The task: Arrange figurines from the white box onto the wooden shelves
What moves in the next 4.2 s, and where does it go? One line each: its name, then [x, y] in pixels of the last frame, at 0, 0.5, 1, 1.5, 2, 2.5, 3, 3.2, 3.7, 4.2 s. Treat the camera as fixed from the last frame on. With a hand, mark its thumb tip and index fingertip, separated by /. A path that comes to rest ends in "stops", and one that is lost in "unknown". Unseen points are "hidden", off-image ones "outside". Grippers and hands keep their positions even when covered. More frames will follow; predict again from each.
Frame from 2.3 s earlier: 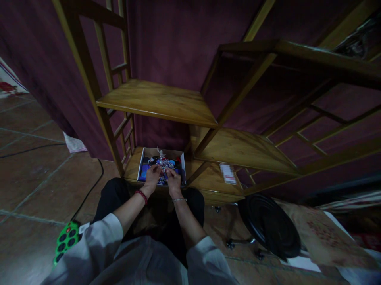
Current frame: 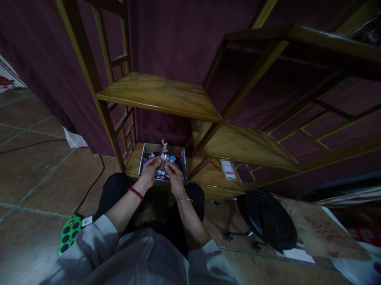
right hand: [166, 166]/[166, 163] [166, 167]/[166, 164] [166, 168]/[167, 165] [165, 168]/[164, 164] [166, 167]/[165, 163] [166, 166]/[165, 163] [165, 166]/[167, 163] [168, 164]/[173, 158] [167, 163]/[167, 158] [173, 160]/[168, 160]

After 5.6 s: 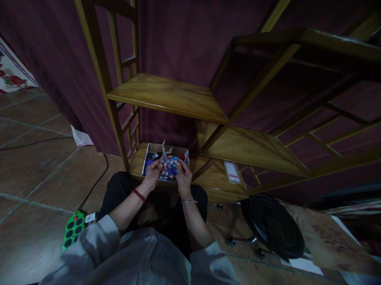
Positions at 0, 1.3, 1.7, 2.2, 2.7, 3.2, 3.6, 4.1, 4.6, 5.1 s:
left hand: [165, 164]/[166, 162] [162, 167]/[166, 162] [162, 168]/[165, 161] [156, 169]/[163, 160] [159, 168]/[162, 160] [161, 166]/[161, 161] [163, 169]/[163, 163] stops

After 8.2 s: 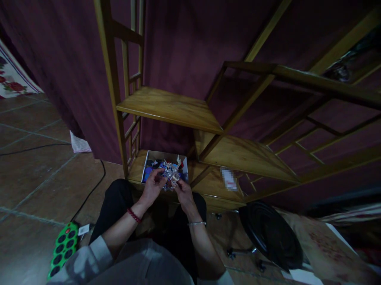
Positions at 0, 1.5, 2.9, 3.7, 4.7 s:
silver-white figurine: [173, 173] [196, 187] [244, 202] [287, 195] outside
left hand: [167, 178]/[165, 170] [191, 189]/[193, 187] [241, 215]/[236, 208] [274, 207]/[268, 205] outside/[360, 195]
right hand: [171, 182]/[169, 179] [194, 201]/[193, 202] [238, 216]/[236, 215] [279, 213]/[276, 210] outside/[380, 201]

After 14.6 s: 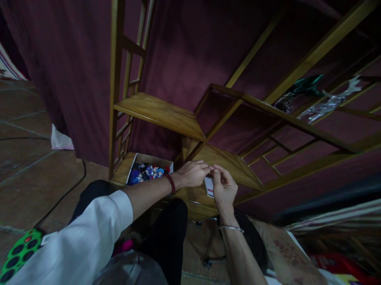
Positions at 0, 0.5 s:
left hand: [204, 175]/[209, 173] [202, 182]/[208, 181]
right hand: [216, 171]/[214, 167] [212, 181]/[210, 175]

